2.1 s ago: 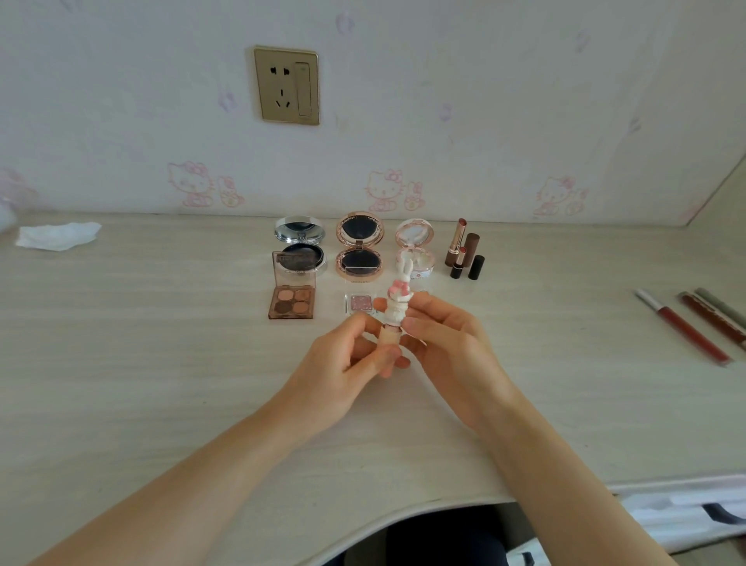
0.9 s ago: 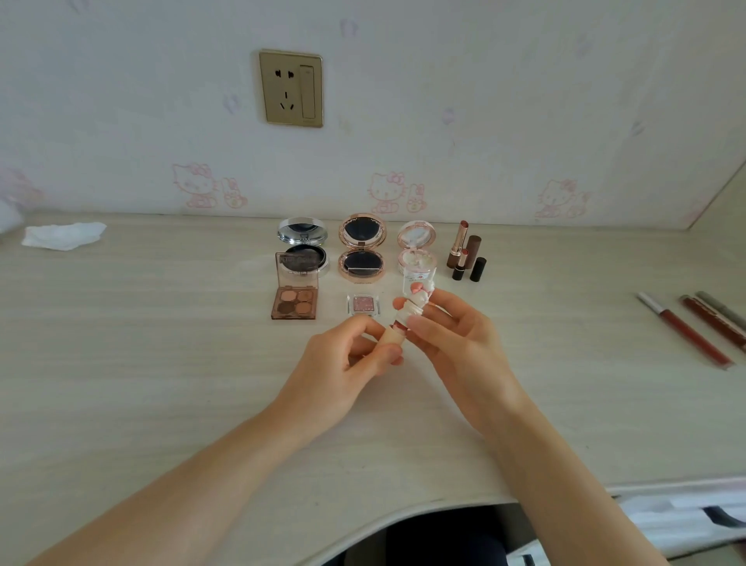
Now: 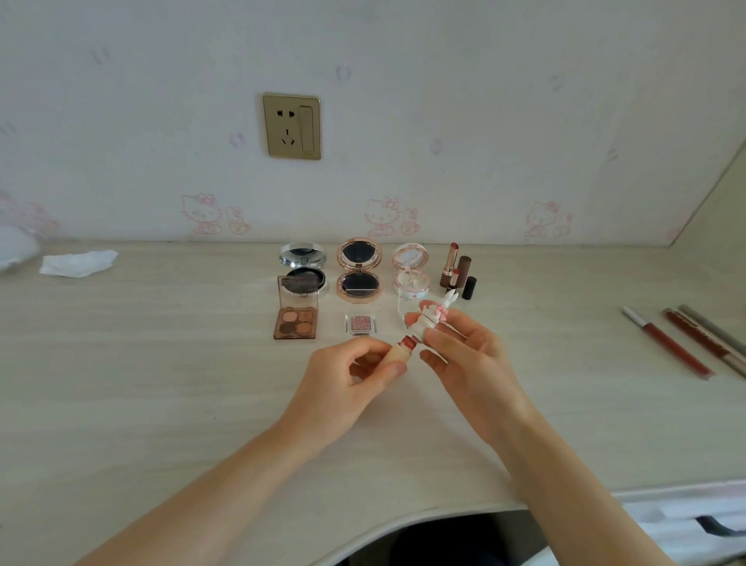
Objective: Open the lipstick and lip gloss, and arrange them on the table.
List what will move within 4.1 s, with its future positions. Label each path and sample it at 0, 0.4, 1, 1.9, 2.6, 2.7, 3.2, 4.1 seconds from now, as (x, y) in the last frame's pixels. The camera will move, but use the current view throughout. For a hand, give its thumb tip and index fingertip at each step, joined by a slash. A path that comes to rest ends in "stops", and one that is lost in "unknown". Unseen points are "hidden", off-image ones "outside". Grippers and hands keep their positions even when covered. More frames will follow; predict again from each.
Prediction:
pink lip gloss with white bunny cap: (409, 343) (457, 349) (517, 340) (471, 337) (465, 336) (466, 336) (470, 331) (479, 342)
left hand: (401, 366)/(403, 361) (449, 373)/(440, 352) (516, 374)/(511, 350) (489, 368)/(494, 341) (486, 365)/(493, 344) (487, 365)/(493, 343) (496, 353)/(490, 332) (644, 321)/(632, 297)
right hand: (422, 331)/(417, 307) (465, 320)/(458, 308) (516, 304)/(511, 299) (454, 314)/(463, 316) (445, 313)/(456, 315) (446, 313)/(455, 316) (508, 315)/(505, 308) (703, 367)/(694, 349)

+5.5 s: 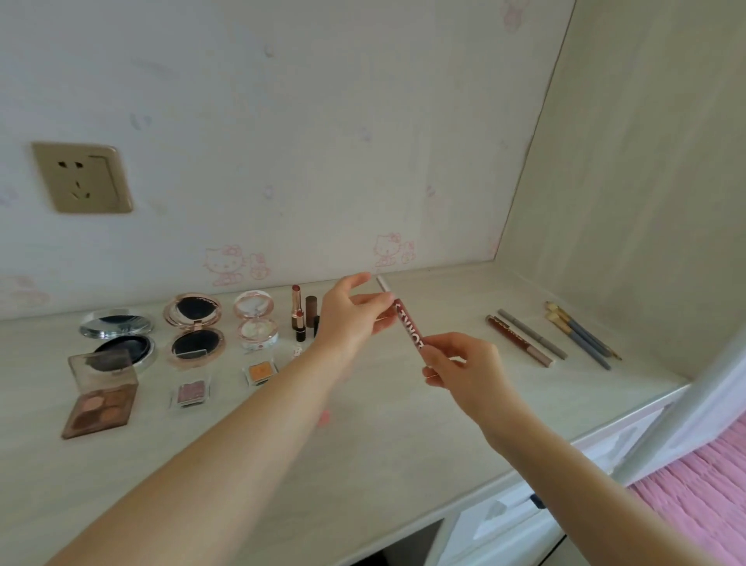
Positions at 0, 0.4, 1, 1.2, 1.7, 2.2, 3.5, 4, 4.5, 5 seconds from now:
red Colorkey lip gloss with silver cap: (404, 319) (298, 336) (163, 399) (158, 430) (160, 445) stops
left hand: (391, 295)/(373, 276) (309, 328)/(310, 321) (192, 388)/(196, 373) (190, 427)/(198, 411) (164, 462)/(164, 437) (159, 455)/(164, 431) stops
right hand: (423, 348)/(418, 344) (319, 372)/(318, 374) (200, 417)/(205, 413) (205, 391)/(215, 389) (217, 417)/(218, 423) (206, 438)/(219, 408) (225, 421)/(221, 415) (235, 407)/(228, 425) (236, 414)/(224, 422) (236, 413)/(223, 416)

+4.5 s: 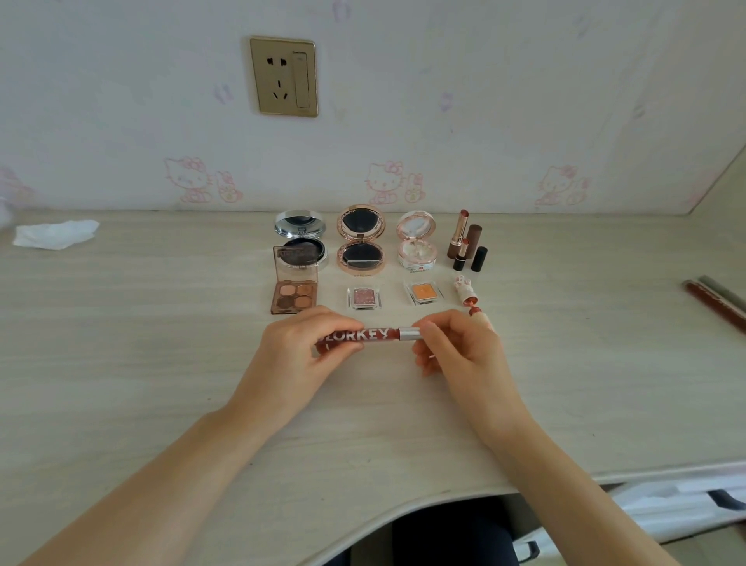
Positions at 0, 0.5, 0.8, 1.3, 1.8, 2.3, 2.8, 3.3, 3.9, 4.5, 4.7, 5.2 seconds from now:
red Colorkey lip gloss with silver cap: (377, 335) (377, 332) (380, 326) (434, 323) (527, 319) (544, 328) (520, 329) (501, 328) (500, 325) (508, 335) (515, 326) (515, 326)
left hand: (362, 346)/(364, 325) (362, 345)/(362, 323) (362, 342)/(364, 321) (394, 357)/(427, 314) (532, 372)/(539, 339) (574, 396)/(561, 336) (559, 393)/(543, 360) (547, 384)/(534, 364) (540, 383)/(532, 364) (549, 364)/(533, 348) (553, 338)/(552, 333) (669, 325)/(670, 311)
right hand: (424, 325)/(414, 330) (425, 325)/(414, 324) (442, 323)/(437, 303) (502, 290)/(492, 269) (555, 271)/(529, 257) (543, 273)/(513, 268) (497, 269)/(486, 272) (476, 281)/(485, 292) (475, 283)/(482, 290) (524, 291)/(514, 286) (584, 319)/(571, 311) (740, 352)/(724, 338)

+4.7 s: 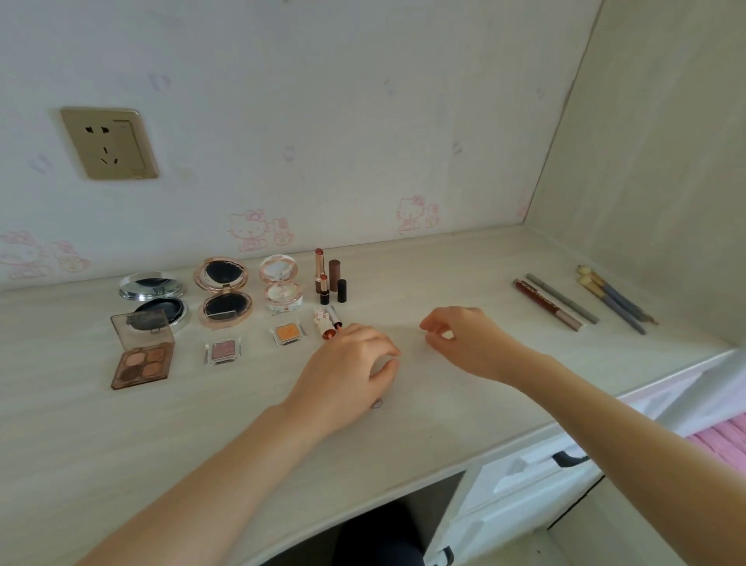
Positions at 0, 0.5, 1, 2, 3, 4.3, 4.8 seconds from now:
brown Colorkey lip gloss with gold cap: (547, 305) (547, 305) (557, 311) (491, 304) (267, 368) (238, 375) (231, 380)
left hand: (394, 356)/(398, 350) (497, 323)/(500, 309) (531, 301)/(545, 288) (471, 303)/(473, 300) (252, 395)/(249, 378) (195, 372)/(206, 406) (226, 395)/(215, 388)
right hand: (428, 331)/(421, 325) (548, 335)/(539, 325) (574, 315)/(569, 309) (529, 303)/(520, 305) (306, 339)/(303, 341) (262, 363)/(272, 347) (265, 367)/(268, 346)

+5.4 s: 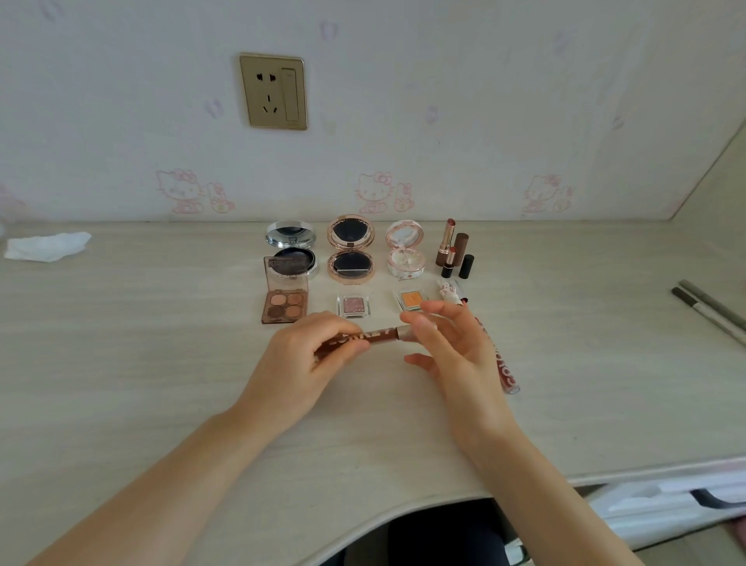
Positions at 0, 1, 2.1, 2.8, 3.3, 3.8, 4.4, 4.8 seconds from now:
brown Colorkey lip gloss with gold cap: (373, 337) (374, 337) (371, 330) (431, 319) (534, 336) (532, 341) (511, 339) (496, 334)
left hand: (368, 342)/(364, 341) (367, 344)/(366, 335) (359, 338)/(363, 328) (412, 353)/(426, 337) (556, 418)/(554, 358) (566, 408)/(551, 362) (542, 401)/(538, 379) (533, 386)/(527, 370)
right hand: (414, 321)/(418, 308) (409, 322)/(407, 323) (413, 325)/(412, 308) (480, 272)/(477, 260) (536, 262)/(533, 259) (515, 271)/(514, 272) (490, 283)/(491, 284) (479, 283)/(472, 281)

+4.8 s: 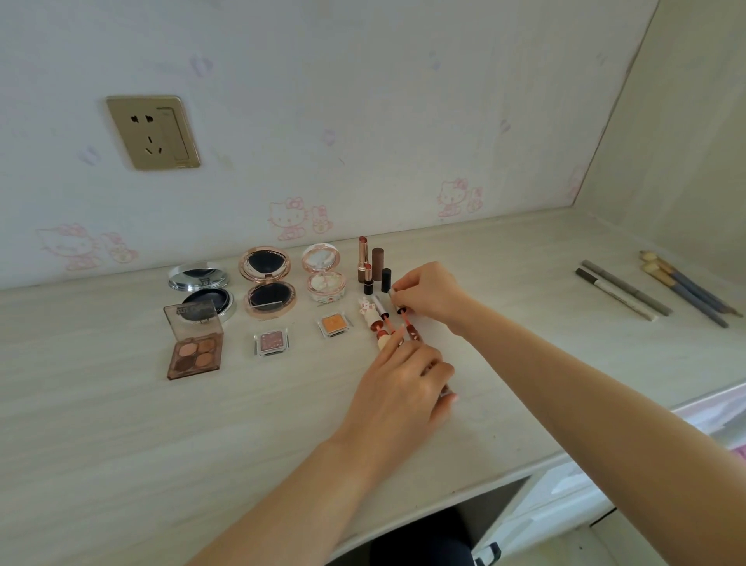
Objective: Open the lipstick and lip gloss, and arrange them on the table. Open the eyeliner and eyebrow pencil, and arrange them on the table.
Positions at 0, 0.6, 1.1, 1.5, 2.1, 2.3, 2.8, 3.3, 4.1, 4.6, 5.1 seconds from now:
white eyeliner pen with dark cap: (615, 294) (615, 294) (615, 294) (615, 294) (615, 294) (615, 298) (605, 300) (575, 308) (399, 320) (302, 348) (291, 388)
left hand: (451, 392)/(446, 377) (448, 392)/(441, 377) (457, 381)/(449, 361) (480, 340)/(482, 326) (590, 292)/(590, 279) (601, 274)/(598, 259) (580, 279)/(584, 282) (542, 298)/(546, 300) (395, 303)/(401, 302) (302, 332)/(316, 339) (291, 397)/(296, 384)
right hand: (398, 295)/(392, 294) (392, 289)/(387, 290) (451, 307)/(441, 302) (540, 345)/(526, 333) (646, 307)/(634, 294) (651, 301)/(644, 294) (645, 303)/(630, 298) (624, 313)/(608, 307) (431, 355)/(434, 350) (326, 388)/(338, 374) (319, 383)/(316, 360)

